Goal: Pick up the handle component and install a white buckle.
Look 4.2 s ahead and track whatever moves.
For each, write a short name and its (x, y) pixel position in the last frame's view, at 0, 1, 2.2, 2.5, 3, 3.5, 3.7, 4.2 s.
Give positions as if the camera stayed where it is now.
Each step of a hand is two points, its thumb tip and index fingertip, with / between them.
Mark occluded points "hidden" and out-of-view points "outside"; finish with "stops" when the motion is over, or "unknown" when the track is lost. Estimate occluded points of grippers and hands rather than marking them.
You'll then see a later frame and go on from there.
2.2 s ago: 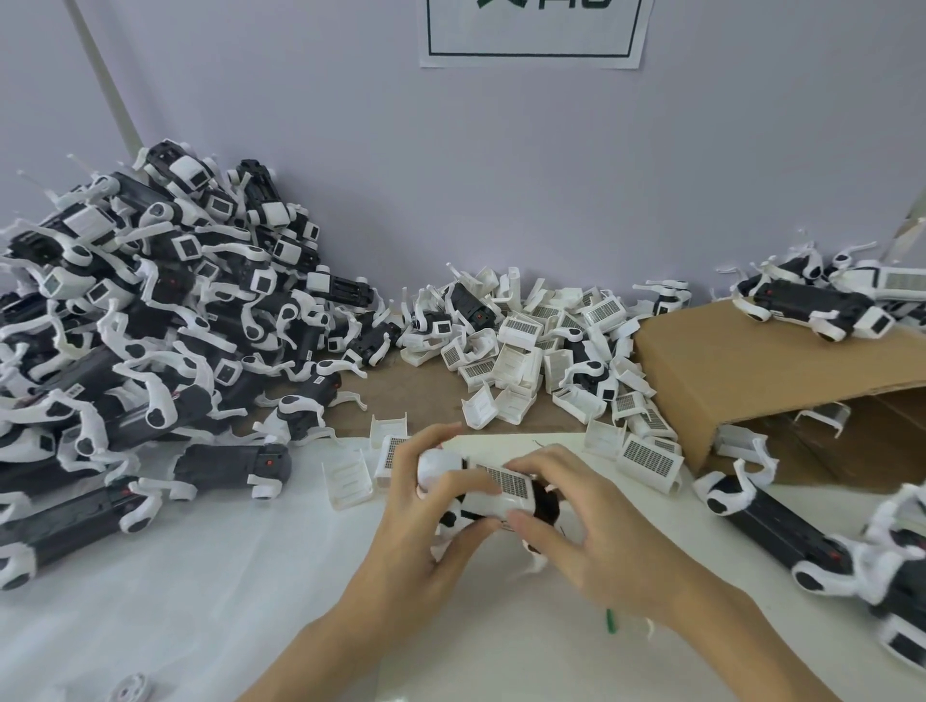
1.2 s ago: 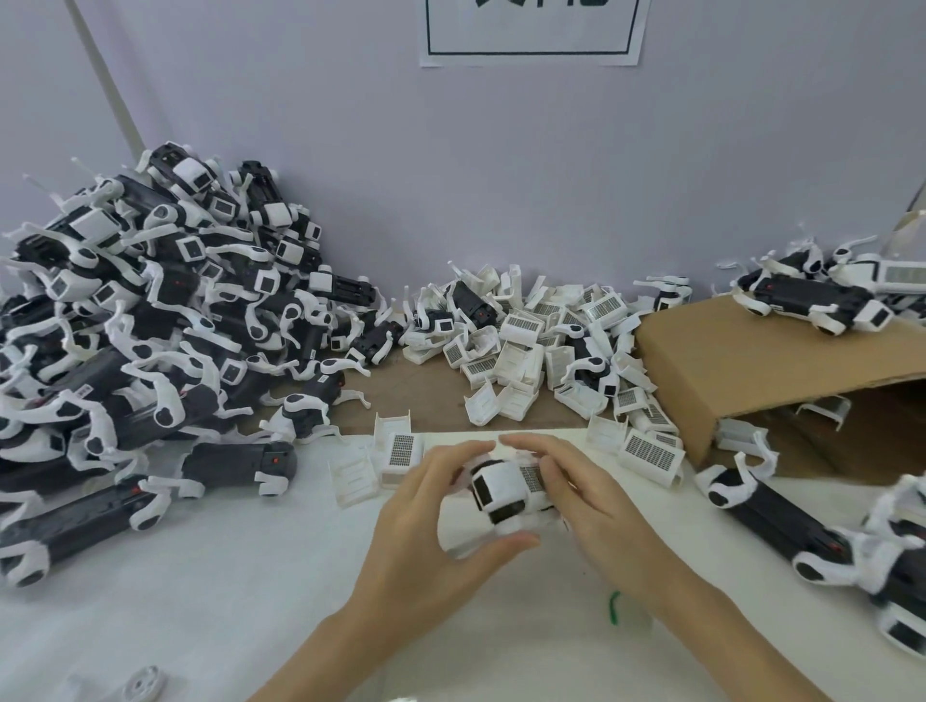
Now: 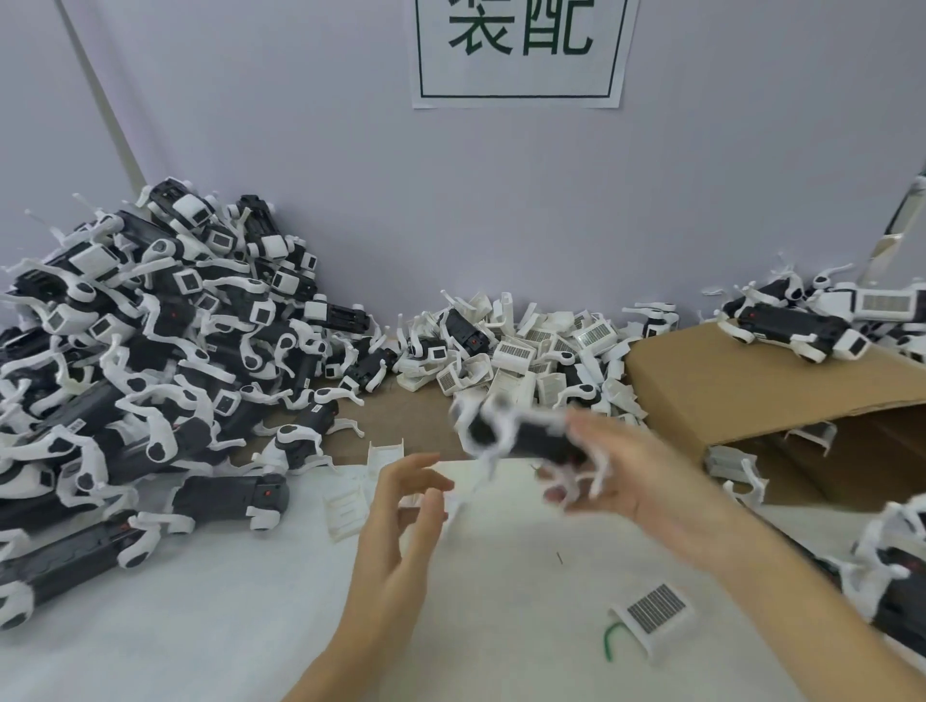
black and white robot dog body: (464, 331) (470, 324) (552, 497) (514, 501) (522, 496) (526, 492) (511, 499) (505, 501)
left hand: (436, 494)/(446, 462) (505, 349)/(492, 324) (529, 516)/(488, 464) (479, 493)/(472, 468) (488, 541)/(493, 473) (511, 545)/(482, 444) (480, 493)/(477, 465) (531, 556)/(491, 464)
right hand: (563, 418)/(537, 432) (627, 442)/(576, 453) (588, 444)/(551, 442) (560, 474)/(514, 472) (600, 445)/(541, 451) (548, 477)/(549, 447) (528, 499)/(527, 480) (536, 487)/(527, 514)

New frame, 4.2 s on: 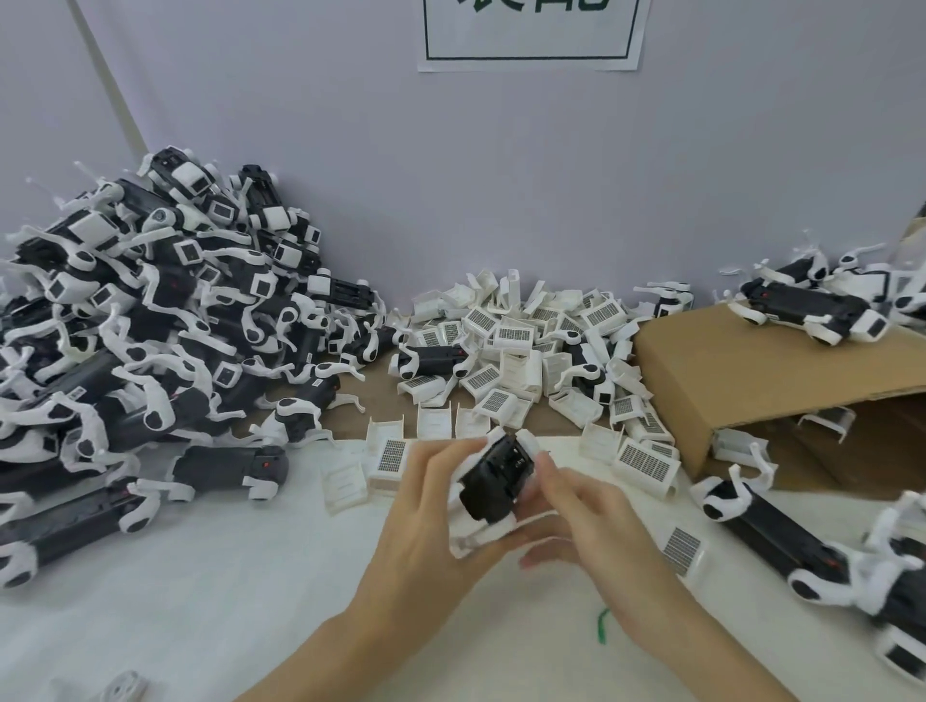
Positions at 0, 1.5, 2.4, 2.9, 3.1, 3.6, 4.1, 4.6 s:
black and white robot dog body: (496, 476) (531, 502) (539, 515) (490, 480) (483, 481) (476, 489) (455, 462) (384, 447)
left hand: (525, 533)/(486, 439) (497, 520)/(505, 432) (514, 521)/(499, 430) (494, 510)/(470, 467) (485, 500)/(466, 473) (465, 502)/(472, 463) (436, 450)/(427, 412) (341, 424)/(344, 424)
right hand: (532, 464)/(524, 491) (555, 447)/(515, 494) (558, 446)/(550, 420) (542, 467)/(528, 451) (527, 488)/(523, 466) (501, 433)/(481, 492) (504, 412)/(503, 461) (474, 469)/(472, 452)

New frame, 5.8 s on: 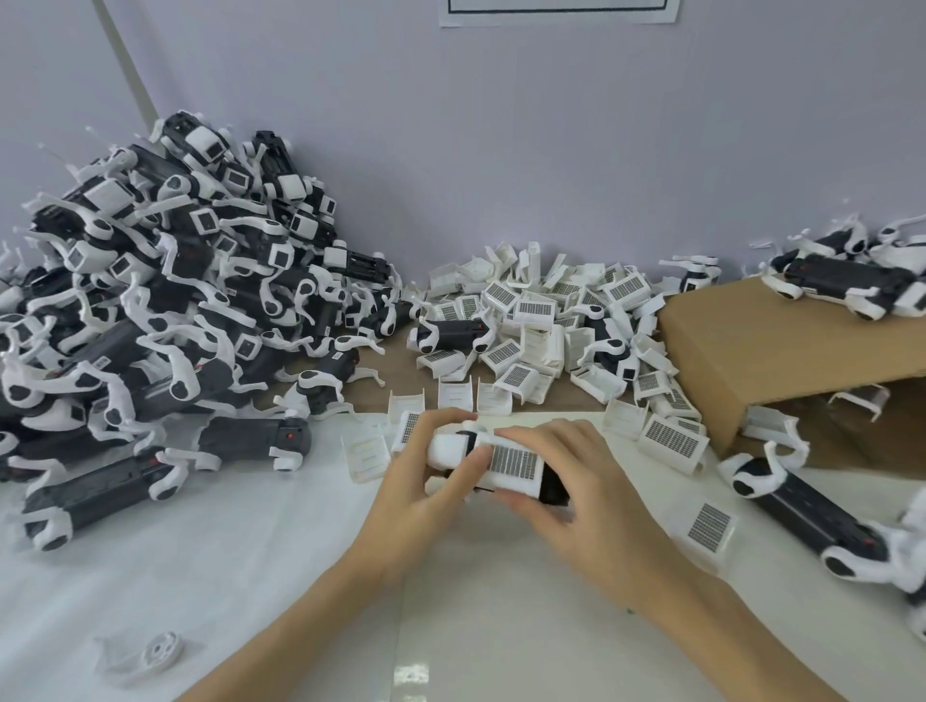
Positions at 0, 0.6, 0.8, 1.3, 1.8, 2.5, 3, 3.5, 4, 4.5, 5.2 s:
black and white robot dog body: (499, 465) (501, 472) (501, 472) (496, 464) (495, 462) (509, 466) (516, 450) (482, 451) (558, 390) hidden hidden
black and white robot dog body: (450, 334) (450, 334) (450, 334) (450, 334) (450, 334) (450, 334) (450, 334) (450, 334) (450, 334) (450, 334) (494, 344)
white buckle cover with grille: (509, 465) (507, 484) (508, 481) (501, 451) (494, 450) (519, 452) (538, 454) (494, 445) (558, 369) hidden hidden
left hand: (486, 448)/(478, 420) (490, 471)/(484, 432) (489, 462)/(482, 420) (507, 480)/(499, 435) (492, 468)/(490, 440) (554, 500)/(510, 417) (515, 439)/(518, 412) (474, 431)/(474, 422) (448, 424)/(455, 397) (492, 427)/(492, 406) (500, 351)/(501, 336)
right hand: (494, 494)/(499, 433) (512, 482)/(519, 463) (517, 471)/(511, 455) (529, 456)/(505, 434) (507, 480)/(514, 442) (536, 501)/(515, 415) (516, 475)/(523, 402) (497, 500)/(496, 418) (606, 353)/(577, 363) (671, 385)/(628, 383) (655, 398)/(615, 398)

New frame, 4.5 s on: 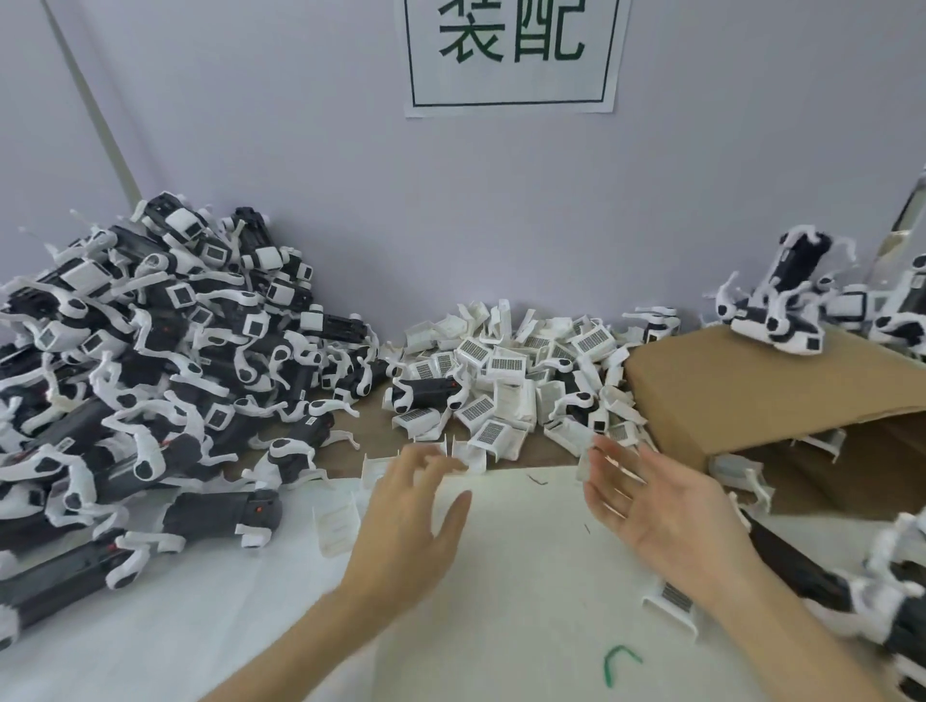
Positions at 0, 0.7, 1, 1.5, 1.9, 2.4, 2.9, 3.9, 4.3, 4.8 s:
black and white robot dog body: (425, 394) (465, 404) (533, 500) (536, 488) (497, 487) (502, 491) (502, 491) (483, 491) (511, 482) (471, 476)
left hand: (463, 490)/(463, 468) (470, 411)/(471, 396) (539, 547)/(550, 523) (453, 488)/(459, 460) (465, 487)/(444, 455) (467, 500)/(474, 482) (449, 559)/(468, 462) (521, 544)/(471, 467) (473, 498)/(445, 445) (455, 472)/(413, 413)
right hand: (633, 440)/(592, 439) (619, 454)/(581, 455) (590, 456)/(539, 464) (555, 480)/(528, 459) (522, 491)/(506, 474) (530, 492)/(513, 461) (552, 456)/(515, 470) (509, 494)/(488, 503) (532, 503)/(517, 487) (528, 481)/(494, 487)

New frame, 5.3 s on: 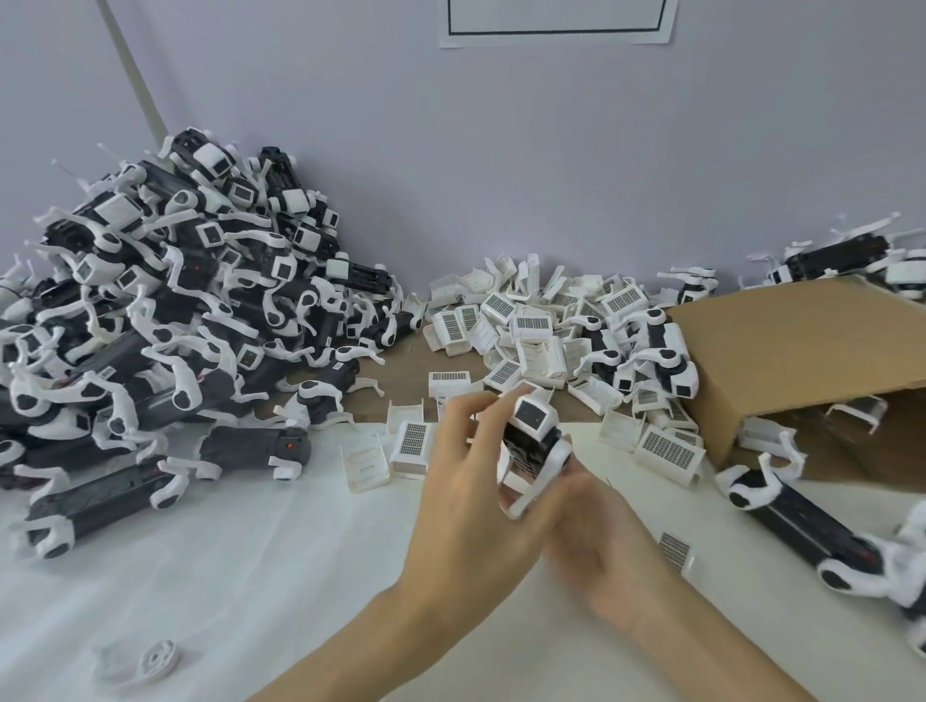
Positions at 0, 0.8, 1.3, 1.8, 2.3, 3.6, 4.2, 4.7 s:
black and white robot dog body: (531, 441) (495, 436) (518, 446) (544, 457) (546, 475) (499, 450) (505, 464) (511, 471)
white buckle cover with grille: (526, 397) (526, 397) (526, 397) (526, 397) (526, 397) (526, 397) (532, 387) (566, 417)
left hand: (578, 471)/(539, 397) (458, 398)/(460, 391) (508, 479)/(494, 396) (529, 491)/(517, 397) (535, 545)/(534, 425) (497, 462)/(468, 434) (498, 487)/(468, 445) (503, 494)/(475, 448)
right hand: (553, 447)/(508, 434) (558, 426)/(534, 419) (581, 424)/(540, 415) (575, 439)/(562, 407) (586, 418)/(562, 401) (560, 419)/(527, 410) (506, 402)/(518, 369) (573, 405)/(573, 391)

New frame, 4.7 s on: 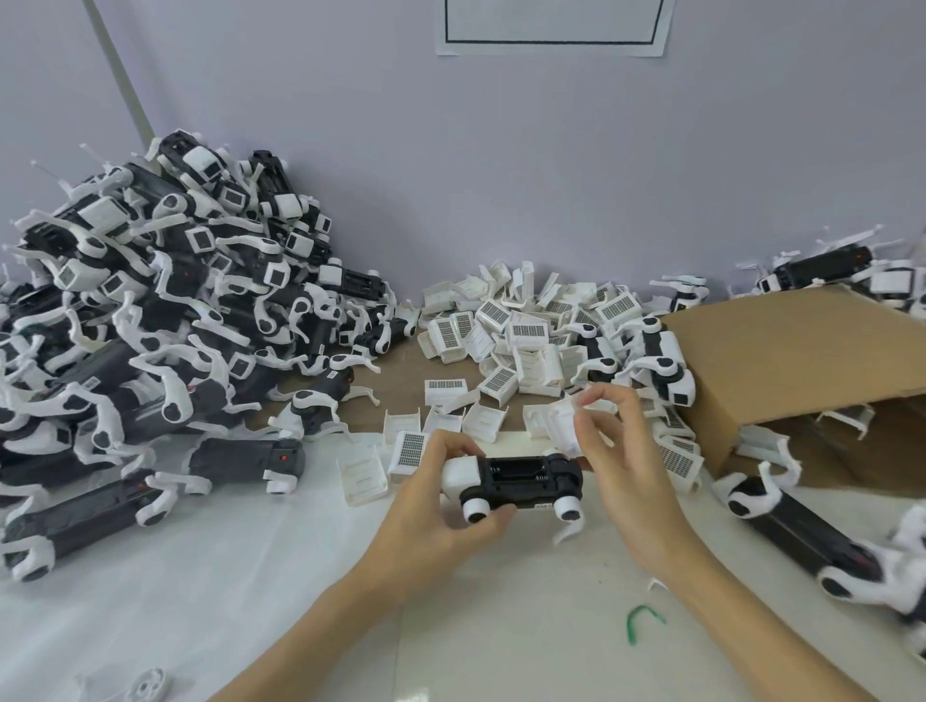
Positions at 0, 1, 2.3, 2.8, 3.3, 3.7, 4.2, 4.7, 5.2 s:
black and white robot dog body: (514, 482) (519, 481) (510, 477) (500, 472) (521, 467) (496, 459) (497, 459) hidden hidden
white buckle cover with grille: (569, 427) (528, 479) (508, 469) (502, 463) (504, 457) (506, 452) (500, 451) hidden hidden
left hand: (506, 506)/(476, 459) (514, 505)/(503, 454) (501, 486)/(497, 450) (498, 484)/(489, 450) (519, 461)/(523, 424) (490, 451)/(471, 428) (457, 440)/(460, 421) (439, 436)/(480, 475) (416, 390)/(398, 364)
right hand: (576, 415)/(575, 401) (531, 465)/(518, 443) (549, 438)/(529, 440) (513, 492)/(515, 451) (538, 486)/(526, 436) (518, 474)/(518, 425) (531, 458)/(512, 439) (682, 328)/(611, 339) (616, 411)/(573, 417)

